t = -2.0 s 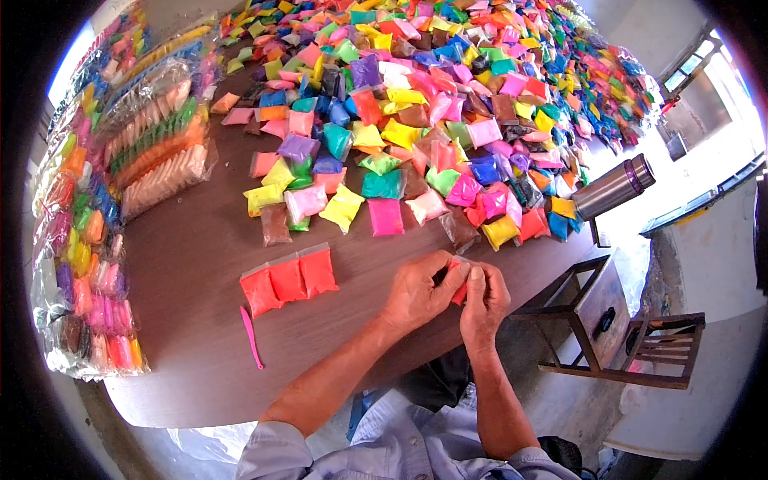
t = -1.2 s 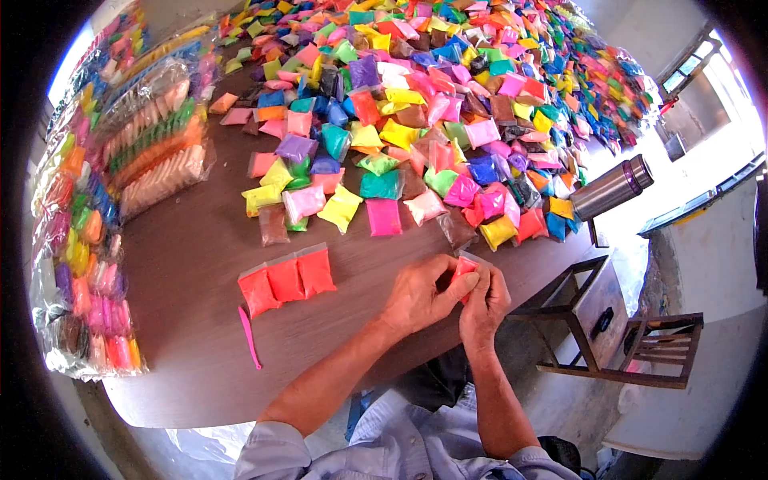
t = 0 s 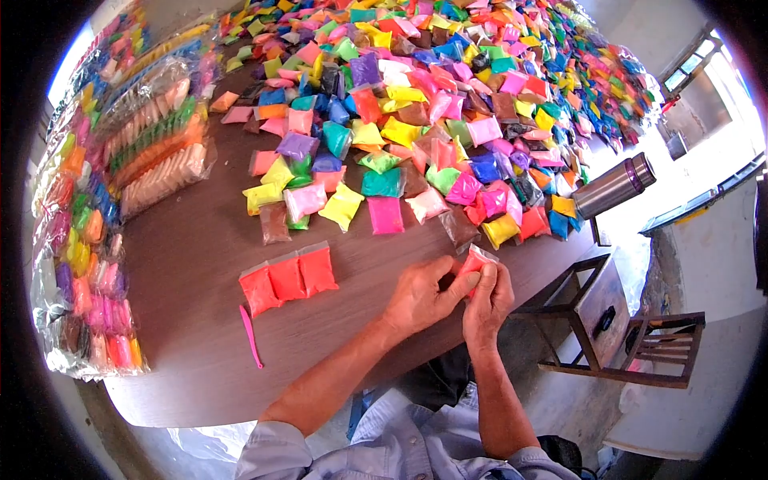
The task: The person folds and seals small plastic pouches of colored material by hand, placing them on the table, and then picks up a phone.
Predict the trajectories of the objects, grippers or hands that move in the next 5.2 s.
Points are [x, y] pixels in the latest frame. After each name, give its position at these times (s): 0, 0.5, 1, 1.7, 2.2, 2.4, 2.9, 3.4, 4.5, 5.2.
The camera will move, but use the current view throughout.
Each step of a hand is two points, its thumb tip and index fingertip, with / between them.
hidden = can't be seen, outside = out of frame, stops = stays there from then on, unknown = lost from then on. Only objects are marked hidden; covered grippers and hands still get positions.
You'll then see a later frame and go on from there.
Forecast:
small red plastic pouch: [475, 268] [476, 264] [477, 264] [472, 268] [464, 274] [462, 274] [460, 279] [458, 281] [465, 268] [346, 271]
left hand: [474, 277]/[456, 276] [469, 275]/[447, 282] [474, 275]/[452, 280] [469, 270]/[457, 270] [467, 269]/[460, 264] [462, 266]/[456, 265] [459, 266]/[458, 263] [455, 260]/[454, 262] [465, 265]/[451, 263] [260, 340]/[254, 329]
right hand: [492, 265]/[477, 265] [492, 264]/[477, 265] [493, 265]/[480, 264] [483, 268]/[473, 270] [478, 268]/[471, 269] [477, 267]/[468, 268] [474, 270]/[469, 266] [468, 271]/[465, 268] [485, 265]/[474, 261] [361, 250]/[365, 245]

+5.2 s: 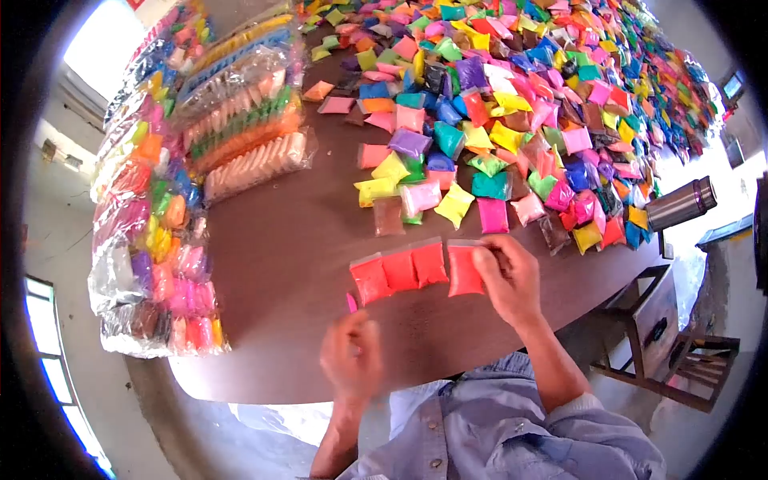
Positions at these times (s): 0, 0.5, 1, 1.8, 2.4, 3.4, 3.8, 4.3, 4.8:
small red plastic pouch: [467, 269] [404, 268] stops
left hand: [375, 328]/[370, 318] [323, 324]/[318, 321] [320, 323]/[317, 320] [317, 322]/[314, 320] stops
right hand: [481, 251]/[483, 246] [407, 251]/[416, 238] [398, 259]/[407, 246] [462, 268]/[462, 259] [421, 298]/[421, 275] [472, 293]/[471, 259] [503, 286]/[505, 239] [510, 280]/[505, 240] [508, 279]/[504, 241]

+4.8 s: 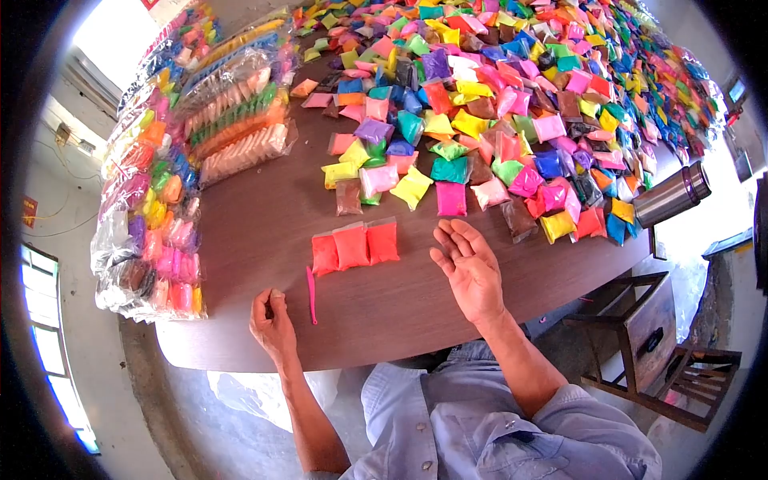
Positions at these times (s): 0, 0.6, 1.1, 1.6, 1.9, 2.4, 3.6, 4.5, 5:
left hand: [274, 293]/[276, 291] [274, 293]/[274, 293] [275, 293]/[273, 291] [276, 293]/[275, 291] [275, 293]/[275, 290] [275, 292]/[276, 292] [276, 293]/[275, 291] [267, 294]/[265, 287] [264, 293]/[260, 286]
right hand: [457, 260]/[454, 221] [454, 259]/[448, 225] [453, 258]/[447, 226] [453, 258]/[447, 226] [453, 259]/[448, 226] [452, 260]/[446, 228] [450, 261]/[445, 229] [651, 243]/[663, 238] [652, 242]/[668, 243]

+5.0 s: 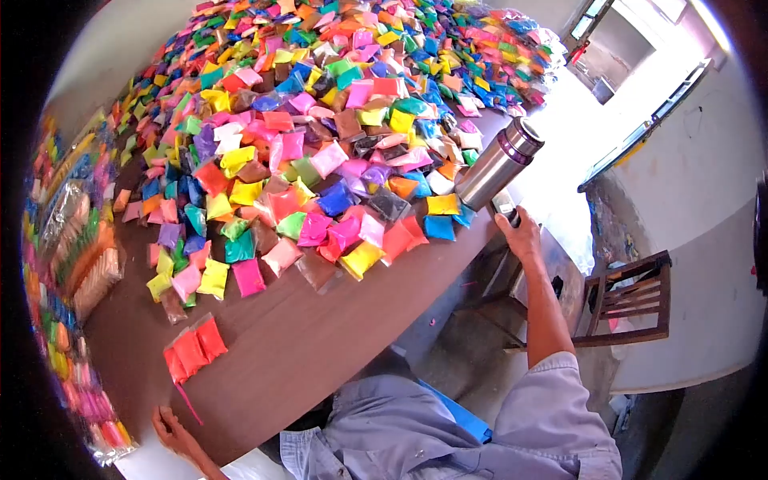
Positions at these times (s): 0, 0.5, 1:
right hand: [496, 217]/[519, 207] [491, 227]/[516, 209] [495, 242]/[518, 223]

